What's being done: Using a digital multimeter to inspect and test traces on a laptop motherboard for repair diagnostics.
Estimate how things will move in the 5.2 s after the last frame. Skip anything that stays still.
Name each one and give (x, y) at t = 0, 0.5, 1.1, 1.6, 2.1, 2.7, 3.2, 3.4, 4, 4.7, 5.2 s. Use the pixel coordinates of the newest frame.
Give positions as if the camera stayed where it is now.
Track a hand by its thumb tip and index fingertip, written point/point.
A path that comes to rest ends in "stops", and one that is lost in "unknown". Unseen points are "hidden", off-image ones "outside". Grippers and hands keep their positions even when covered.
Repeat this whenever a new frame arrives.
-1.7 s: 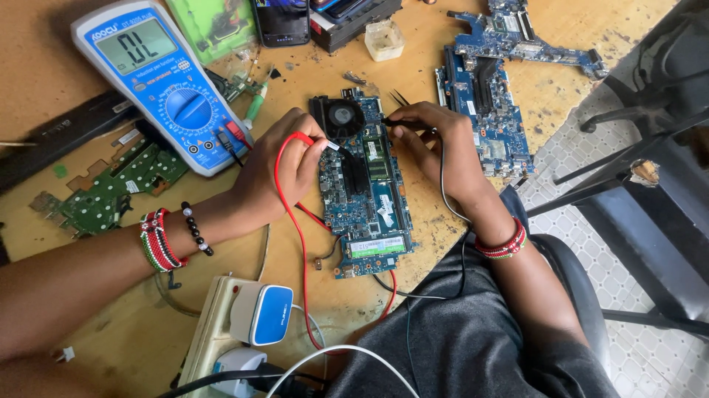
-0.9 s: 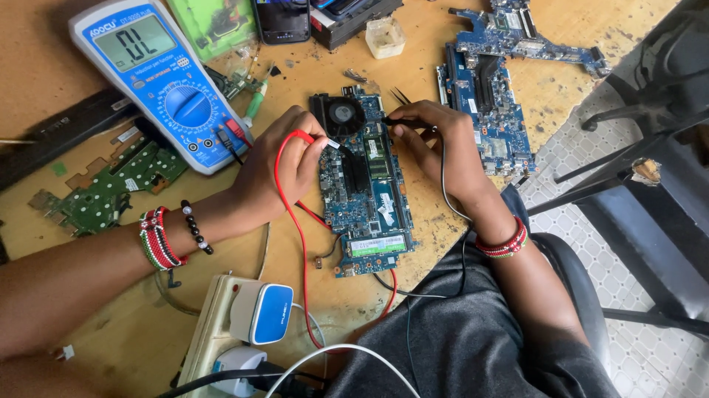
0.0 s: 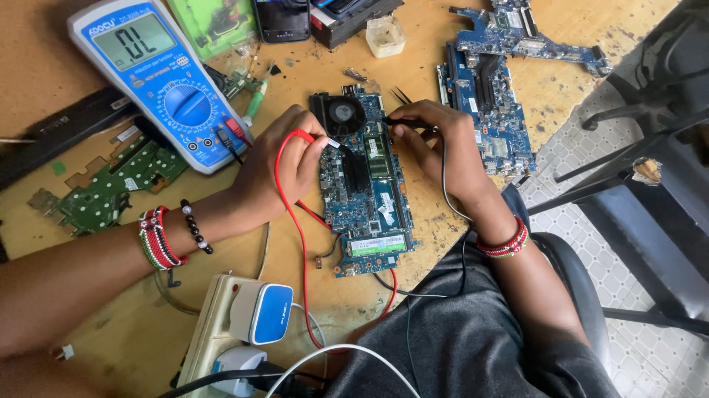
right hand: (396, 125)/(390, 116) (395, 124)/(390, 115) (396, 125)/(390, 117) (398, 123)/(389, 114) (403, 118)/(399, 113) (406, 115)/(397, 112) (409, 115)/(398, 104) (411, 115)/(398, 105) (404, 117)/(390, 111) stops

